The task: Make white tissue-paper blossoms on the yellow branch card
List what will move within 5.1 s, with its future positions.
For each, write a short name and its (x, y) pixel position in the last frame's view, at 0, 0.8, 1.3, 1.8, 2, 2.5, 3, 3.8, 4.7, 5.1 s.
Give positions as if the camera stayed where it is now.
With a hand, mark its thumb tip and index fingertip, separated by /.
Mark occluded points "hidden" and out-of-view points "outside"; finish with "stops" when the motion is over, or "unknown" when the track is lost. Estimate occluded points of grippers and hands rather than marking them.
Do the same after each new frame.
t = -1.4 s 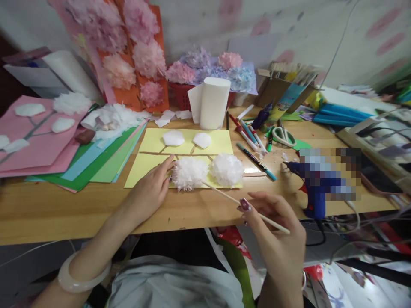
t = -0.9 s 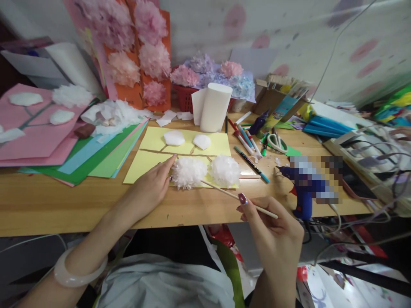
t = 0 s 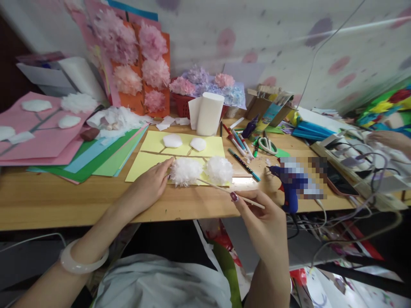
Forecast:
long wooden stick: (231, 193) (232, 193) (234, 194) (242, 195) (242, 196) (243, 201) (247, 202) (235, 191) stops
left hand: (167, 175)/(174, 159) (184, 180)/(187, 180) (194, 177)/(198, 178) (193, 178)/(200, 175) (188, 175)/(196, 167) (177, 177)/(184, 177) (183, 188)/(178, 175) (174, 187)/(164, 156) (187, 173)/(197, 169) (190, 173)/(197, 163)
right hand: (233, 195)/(233, 199) (237, 194)/(238, 195) (242, 196)/(239, 201) (254, 198)/(252, 204) (252, 197)/(252, 200) (255, 197)/(258, 196) (259, 199)/(264, 195) (240, 187)/(244, 184) (242, 188)/(248, 179) (242, 188)/(248, 179)

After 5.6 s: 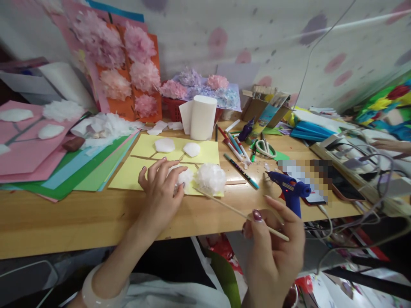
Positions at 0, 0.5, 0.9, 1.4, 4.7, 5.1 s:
long wooden stick: (243, 215) (226, 206) (249, 210) (247, 208) (162, 125) (135, 130)
left hand: (178, 182)/(187, 169) (156, 181)/(164, 173) (142, 179)/(148, 179) (105, 178)/(112, 203) (125, 150)/(110, 200) (122, 164)/(101, 227)
right hand: (256, 210)/(265, 199) (237, 205)/(244, 193) (267, 207)/(276, 203) (268, 207)/(279, 205) (151, 177)/(143, 166) (143, 186)/(120, 174)

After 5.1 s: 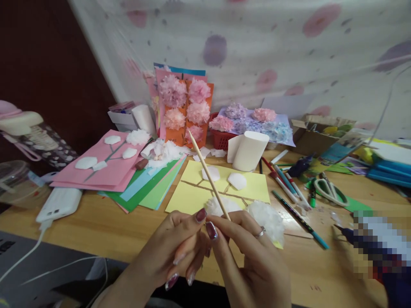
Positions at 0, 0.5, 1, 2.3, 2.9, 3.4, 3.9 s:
long wooden stick: (209, 176) (201, 180) (223, 174) (193, 189) (320, 285) (299, 270) (284, 243)
yellow branch card with white blossoms: (222, 195) (222, 195) (222, 195) (222, 195) (222, 195) (223, 197) (207, 225)
left hand: (201, 208)/(173, 262) (206, 209)/(171, 258) (187, 200)/(195, 196) (125, 183)/(128, 190) (216, 223)/(226, 208) (201, 202)/(205, 190) outside/(207, 260)
right hand: (214, 232)/(201, 219) (215, 231)/(203, 228) (225, 228)/(215, 217) (187, 213)/(180, 207) outside outside (342, 288)/(316, 281)

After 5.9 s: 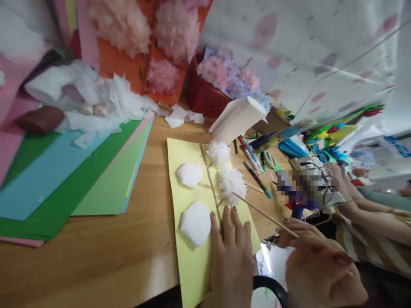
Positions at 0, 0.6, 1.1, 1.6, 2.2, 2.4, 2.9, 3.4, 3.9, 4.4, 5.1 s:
long wooden stick: (268, 215) (281, 218) (279, 197) (281, 199) (307, 207) (343, 220) (325, 202) (320, 181) (340, 168) (303, 173) (283, 165)
left hand: (252, 243)/(249, 222) (232, 246)/(238, 217) (240, 179)/(237, 178) (250, 172)/(242, 176) (338, 137)/(335, 128) (318, 154)/(314, 150) (307, 219)/(302, 221) (385, 175)/(358, 183) (292, 191)/(282, 167) (402, 156)/(328, 151) (280, 144)/(263, 147)

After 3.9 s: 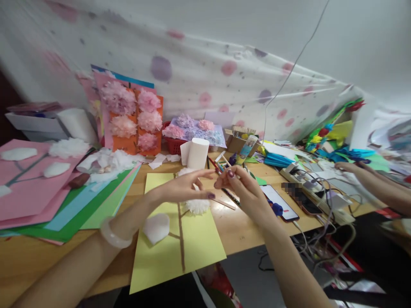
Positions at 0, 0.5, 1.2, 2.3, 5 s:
long wooden stick: (217, 168) (196, 176) (209, 175) (214, 175) (129, 199)
left hand: (213, 191)/(217, 177) (194, 157)/(198, 161) (185, 163)/(183, 167) (205, 171)/(230, 193) (155, 182)/(151, 181)
right hand: (233, 172)/(226, 182) (201, 178)/(192, 188) (209, 184)/(208, 185) (218, 185)/(215, 188) unknown

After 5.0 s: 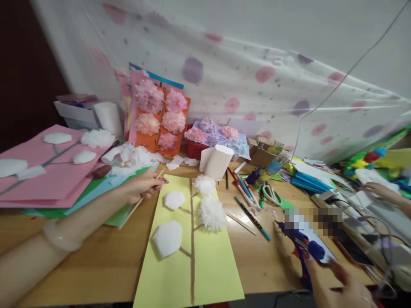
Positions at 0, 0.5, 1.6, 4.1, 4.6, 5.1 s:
long wooden stick: (141, 199) (137, 210) (136, 201) hidden (139, 196) (139, 196)
blue hot glue gun: (304, 246) (318, 247) (267, 234) hidden hidden (311, 266)
left hand: (170, 185)/(166, 183) (171, 196)/(172, 192) (146, 191)/(158, 178) unknown

